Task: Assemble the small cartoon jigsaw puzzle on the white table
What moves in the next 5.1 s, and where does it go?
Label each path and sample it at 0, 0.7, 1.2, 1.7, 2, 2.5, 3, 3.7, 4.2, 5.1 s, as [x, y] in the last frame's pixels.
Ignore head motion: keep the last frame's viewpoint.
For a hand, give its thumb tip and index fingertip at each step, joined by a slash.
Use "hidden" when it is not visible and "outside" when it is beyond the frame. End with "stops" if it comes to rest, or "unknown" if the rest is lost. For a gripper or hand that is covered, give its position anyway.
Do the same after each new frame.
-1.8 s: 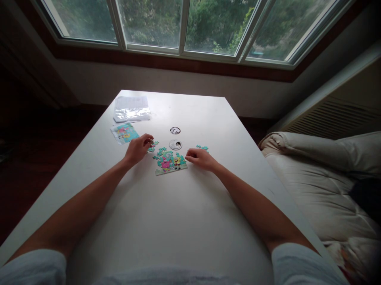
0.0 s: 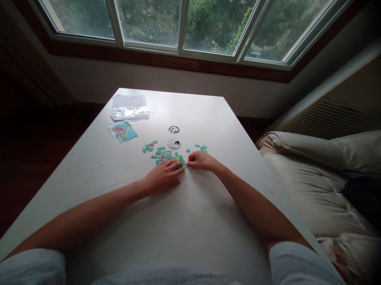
small teal jigsaw piece: hidden hidden hidden hidden hidden hidden [153, 157] [175, 161] [187, 161] [185, 162]
left hand: [180, 181]/[186, 171] [163, 160]/[164, 160] [153, 157]/[152, 158] [153, 156]/[153, 156] [152, 159]/[151, 159] [151, 155]/[151, 156] [151, 160]/[149, 159] [173, 164]/[171, 164] [179, 183]/[187, 170] [178, 181]/[185, 170]
right hand: [189, 164]/[191, 167] [189, 165]/[193, 169] [189, 164]/[194, 169] [189, 164]/[193, 168] [189, 164]/[193, 168] [188, 163]/[193, 168] [188, 163]/[193, 168] [176, 163]/[178, 164] [187, 160]/[189, 161] [186, 161]/[187, 162]

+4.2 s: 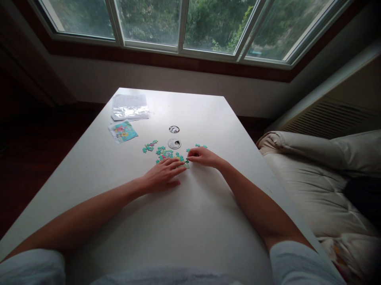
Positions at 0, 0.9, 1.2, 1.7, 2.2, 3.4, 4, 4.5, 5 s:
small teal jigsaw piece: hidden hidden hidden hidden hidden [156, 159] [163, 154] [176, 160] [186, 154]
left hand: [180, 182]/[188, 170] [179, 180]/[185, 170] [179, 180]/[186, 170] [152, 149]/[155, 150] [157, 163]/[158, 160] [152, 162]/[152, 160] [162, 157]/[165, 153] [175, 161]/[172, 159] [177, 176]/[182, 171]
right hand: [188, 159]/[190, 161] [187, 161]/[188, 161] [186, 160]/[188, 160] [191, 153]/[191, 154] [192, 152]/[192, 153] [190, 152]/[191, 153] [186, 152]/[187, 154] [177, 162]/[179, 161] [186, 153]/[186, 150]

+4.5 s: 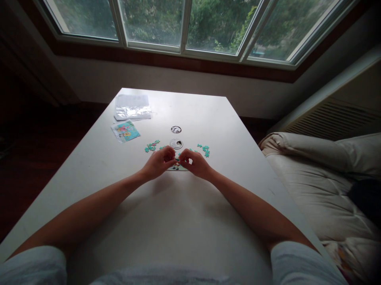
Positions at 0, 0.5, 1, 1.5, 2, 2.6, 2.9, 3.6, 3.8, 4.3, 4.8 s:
partly assembled cartoon jigsaw puzzle: [175, 165] [175, 165] [175, 165] [175, 165] [175, 165] [175, 165] [175, 159] [180, 165] [181, 165] [181, 165] [185, 168]
small teal jigsaw piece: [178, 160] [188, 154] [186, 158] [185, 161] [185, 162] [186, 162] hidden hidden hidden hidden hidden
left hand: [177, 161]/[174, 159] [179, 175]/[184, 171] [178, 176]/[184, 169] [178, 175]/[185, 169] [177, 175]/[185, 169] [177, 175]/[186, 169] [178, 176]/[186, 170] [179, 199]/[184, 182] [175, 198]/[177, 181] [176, 200]/[178, 181] [178, 201]/[181, 182]
right hand: [179, 162]/[181, 161] [188, 153]/[188, 150] [187, 158]/[184, 155] [187, 161]/[184, 160] [186, 161]/[185, 160] [195, 148]/[194, 148] [193, 155]/[191, 153] [191, 157]/[190, 155] [193, 158]/[190, 156] [193, 157]/[192, 156] [189, 157]/[189, 155]

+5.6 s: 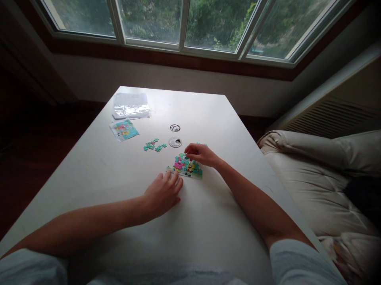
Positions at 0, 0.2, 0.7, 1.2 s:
small teal jigsaw piece: [186, 155] [179, 160] [176, 165] [176, 166]
right hand: [186, 157]/[185, 155] [181, 161]/[180, 159] [178, 165]/[177, 165] [177, 165]/[177, 165]

